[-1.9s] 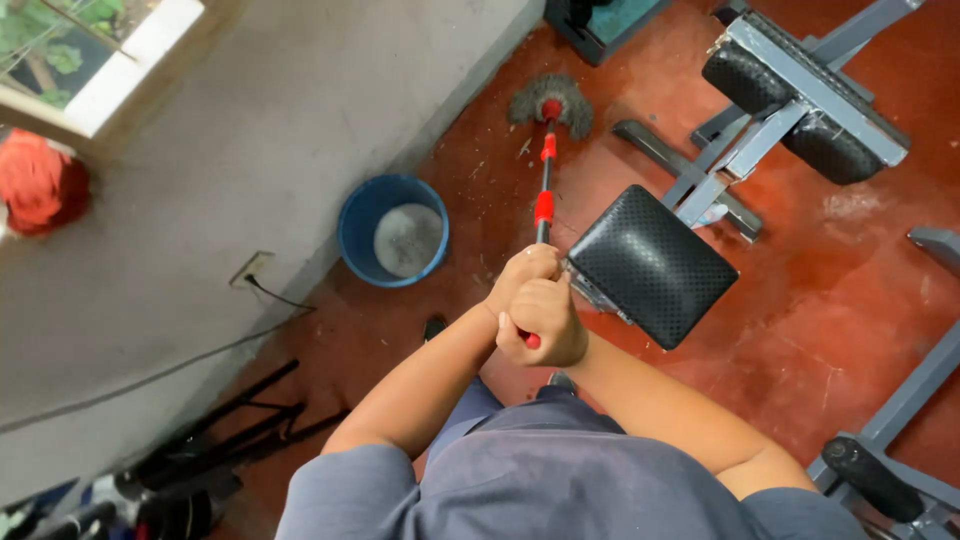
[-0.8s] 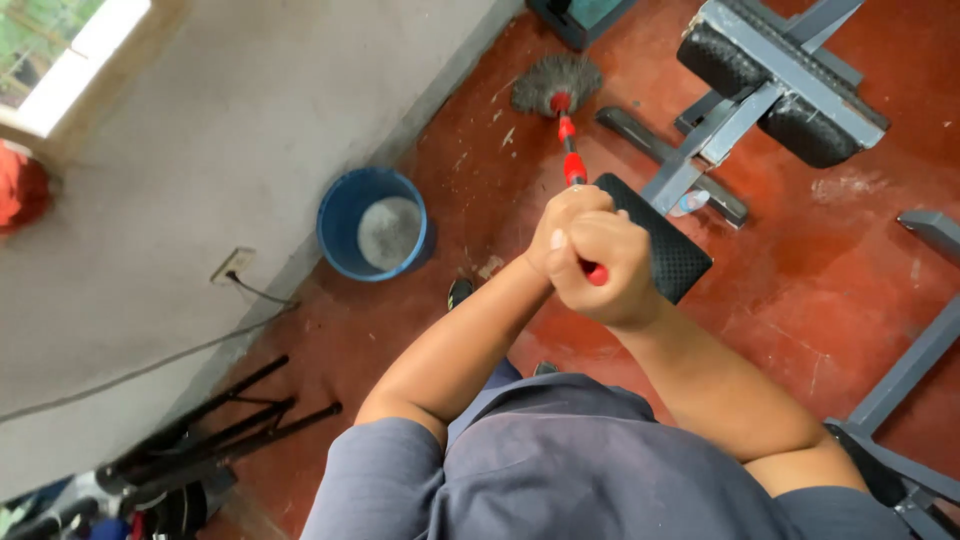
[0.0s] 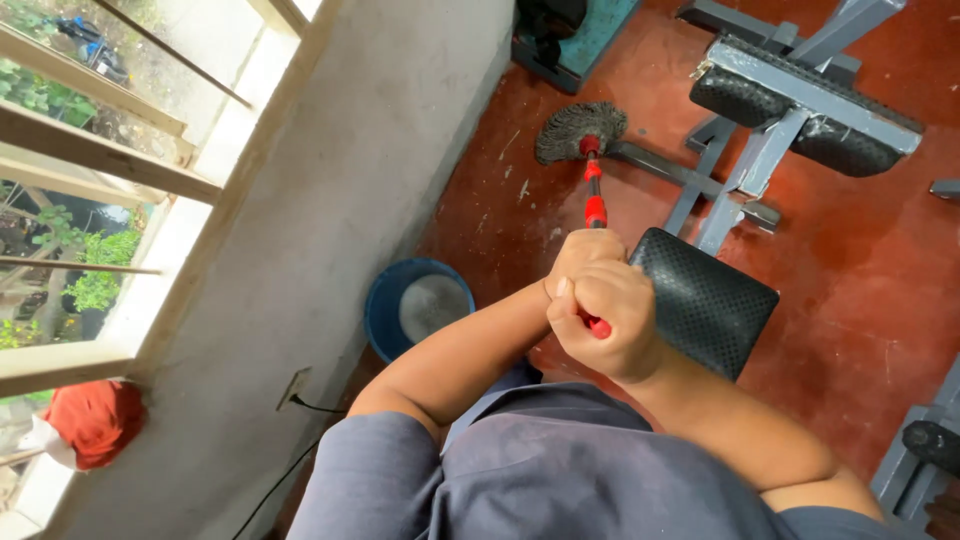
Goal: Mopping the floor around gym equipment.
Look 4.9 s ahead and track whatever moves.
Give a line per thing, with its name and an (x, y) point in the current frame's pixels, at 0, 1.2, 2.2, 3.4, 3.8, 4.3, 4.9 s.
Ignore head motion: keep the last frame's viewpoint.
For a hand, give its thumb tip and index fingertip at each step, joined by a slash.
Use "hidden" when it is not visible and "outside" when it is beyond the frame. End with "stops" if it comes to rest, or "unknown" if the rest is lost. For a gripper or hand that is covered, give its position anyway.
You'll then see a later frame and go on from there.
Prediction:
string mop with red and grey handle: (593, 180) (597, 302) (672, 339) outside outside outside outside
left hand: (615, 276)/(611, 281) (624, 423)/(626, 378) (762, 359)/(744, 372) outside outside (740, 535)/outside outside
right hand: (559, 272)/(591, 322) (588, 499)/(631, 489) (782, 448)/(818, 446) outside outside outside outside

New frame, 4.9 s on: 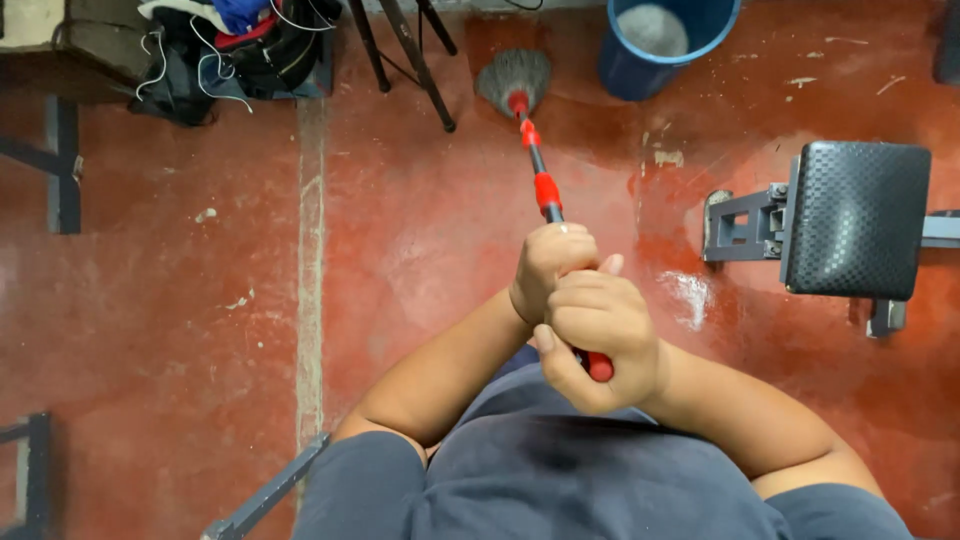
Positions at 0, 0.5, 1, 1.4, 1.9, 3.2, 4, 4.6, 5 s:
string mop with red and grey handle: (535, 153) (537, 130) (567, 179) (566, 123) (578, 140) (630, 161) (644, 207) (669, 272) (661, 379)
left hand: (612, 263)/(583, 284) (577, 258)/(562, 258) (613, 279)/(617, 288) (594, 245)/(591, 238) (622, 244)/(610, 255) (672, 277)/(660, 288) (693, 335)/(675, 338) (673, 375)/(674, 372) (655, 478)/(654, 478)
right hand: (536, 328)/(572, 359) (522, 298)/(549, 312) (564, 331)/(597, 356) (555, 265)/(577, 284) (581, 268)/(587, 292) (624, 314)/(637, 341) (660, 363)/(669, 393) (663, 436)/(676, 458) outside

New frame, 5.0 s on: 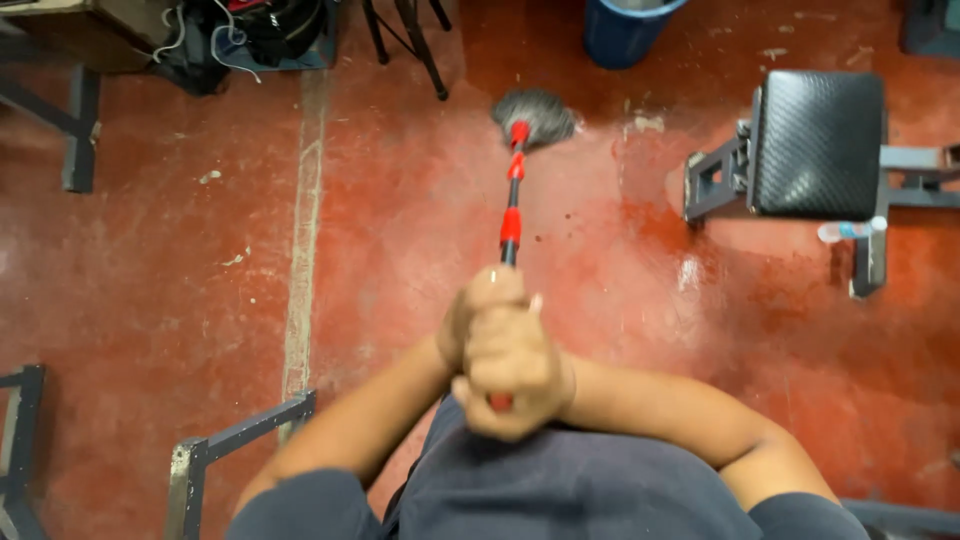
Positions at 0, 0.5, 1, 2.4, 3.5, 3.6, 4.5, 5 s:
string mop with red and grey handle: (514, 187) (471, 97) (485, 99) (491, 264) (428, 278) (414, 239) (339, 232) (335, 196)
left hand: (528, 309)/(524, 305) (517, 168)/(523, 196) (576, 193)/(572, 190) (560, 346)/(561, 351) (501, 340)/(504, 339) (489, 313)/(488, 314) (433, 315)/(429, 328) (420, 278)/(422, 289)
right hand: (457, 377)/(492, 389) (489, 223)/(507, 237) (532, 212)/(536, 214) (530, 441)/(563, 445) (456, 421)/(481, 423) (444, 371)/(467, 379) (356, 395)/(389, 403) (367, 329)/(390, 338)

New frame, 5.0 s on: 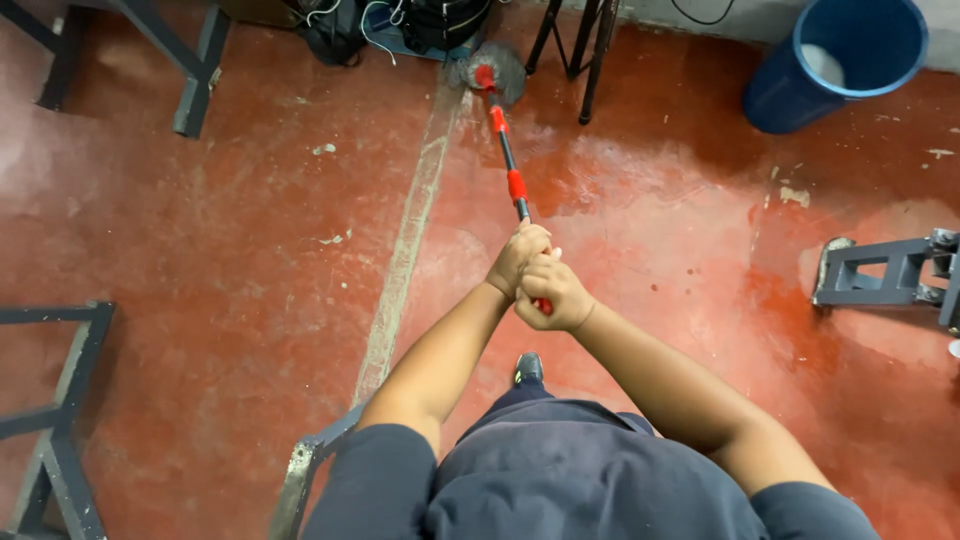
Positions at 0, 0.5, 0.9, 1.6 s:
string mop with red and grey handle: (506, 145) (510, 123) (512, 102) (517, 69)
left hand: (553, 247)/(549, 258) (542, 214)/(542, 235) (549, 205)/(534, 211) (544, 191)/(521, 201)
right hand: (518, 286)/(536, 300) (504, 256)/(525, 268) (494, 230)/(515, 241) (469, 213)/(486, 220)

